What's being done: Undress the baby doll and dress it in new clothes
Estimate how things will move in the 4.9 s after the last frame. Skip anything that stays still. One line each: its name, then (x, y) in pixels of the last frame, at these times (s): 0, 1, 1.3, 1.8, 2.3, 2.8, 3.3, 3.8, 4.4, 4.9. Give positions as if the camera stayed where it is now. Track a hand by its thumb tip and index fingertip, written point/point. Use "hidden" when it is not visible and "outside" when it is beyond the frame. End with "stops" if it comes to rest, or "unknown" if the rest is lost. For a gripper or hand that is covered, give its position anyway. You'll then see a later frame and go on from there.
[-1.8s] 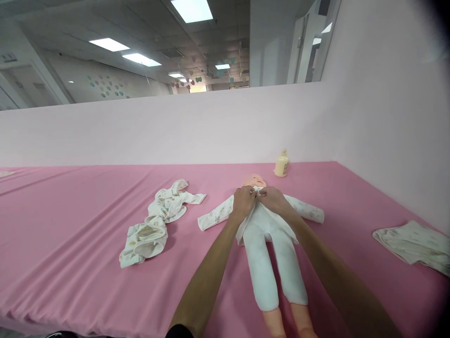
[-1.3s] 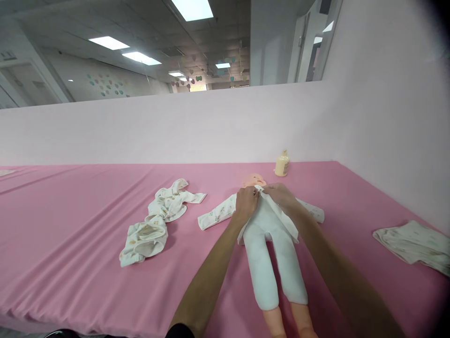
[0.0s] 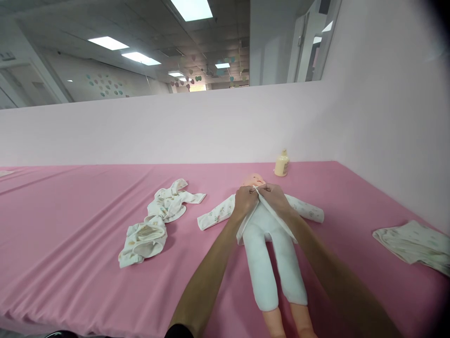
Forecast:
left hand: (255, 194)/(251, 198) (252, 191)/(247, 195) (253, 190)/(250, 196) (252, 192)/(250, 198) (252, 206)/(247, 215) (250, 207)/(253, 205) (260, 211)/(260, 209) (260, 215)/(265, 215) (260, 214)/(261, 223) (260, 215)/(263, 221)

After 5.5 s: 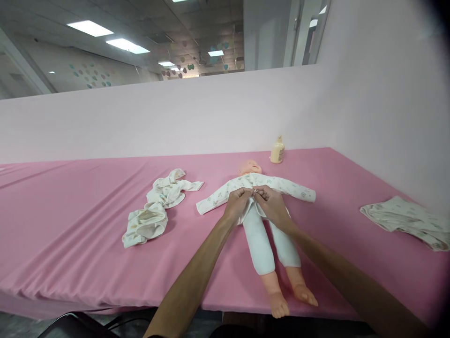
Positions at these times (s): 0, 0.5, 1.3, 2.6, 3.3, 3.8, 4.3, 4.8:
white patterned baby shirt: (254, 189) (253, 189) (254, 189) (259, 193) (259, 197) (259, 196) (256, 199) (255, 199)
left hand: (253, 191)/(257, 193) (252, 189)/(252, 196) (251, 190)/(247, 199) (248, 223)/(255, 224) (246, 218)/(247, 209) (249, 184)/(254, 180) (248, 187)/(253, 185) (247, 189)/(255, 184)
right hand: (255, 192)/(251, 190) (256, 198)/(251, 194) (255, 200)/(252, 200) (287, 217)/(283, 214) (288, 217)/(283, 218) (263, 182)/(261, 182) (257, 180)/(256, 184) (258, 179)/(258, 178)

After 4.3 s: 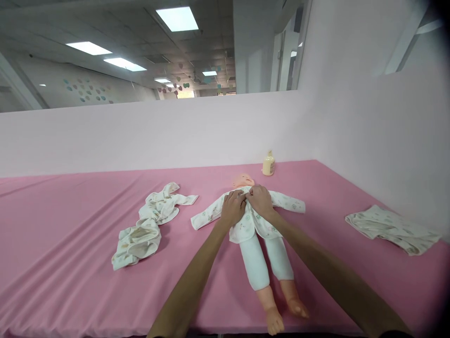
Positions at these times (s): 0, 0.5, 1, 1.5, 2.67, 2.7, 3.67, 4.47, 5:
white patterned baby pants: (390, 227) (390, 227) (390, 227) (390, 227) (390, 227) (390, 227) hidden (288, 219) (295, 216)
left hand: (242, 201)/(248, 198) (242, 202)/(249, 197) (241, 202)/(247, 199) (236, 246)/(238, 224) (234, 245)/(236, 234) (235, 246)/(236, 234) (234, 243)/(235, 233) (282, 222)/(284, 220) (270, 202)/(265, 211)
right hand: (251, 193)/(250, 198) (252, 192)/(251, 192) (246, 197)/(245, 199) (284, 232)/(278, 217) (293, 240)/(286, 238) (296, 238)/(288, 235) unknown

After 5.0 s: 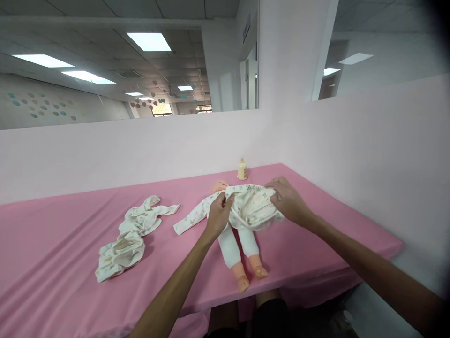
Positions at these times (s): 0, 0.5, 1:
white patterned baby pants: (252, 206) (255, 191) (253, 197)
left hand: (234, 197)/(232, 205) (231, 166)/(229, 174) (238, 161)/(237, 167)
right hand: (276, 196)/(264, 188) (301, 164)/(289, 167) (290, 159)/(286, 165)

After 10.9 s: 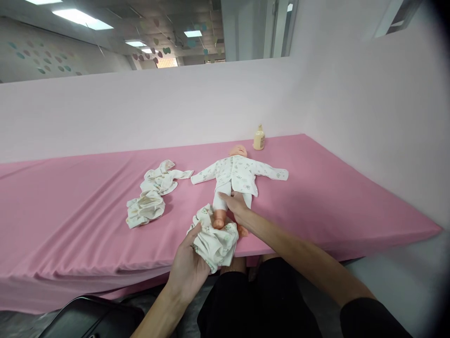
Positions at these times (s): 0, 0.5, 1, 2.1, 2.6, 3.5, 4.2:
white patterned baby pants: (214, 240) (220, 230) (216, 226) (215, 224) (214, 223) (216, 222) (215, 228)
left hand: (204, 222)/(213, 214) (220, 214)/(222, 209) (218, 210)/(225, 208) (218, 226)/(226, 221) (219, 230)/(215, 241) (206, 220)/(203, 215) (202, 240)/(193, 229)

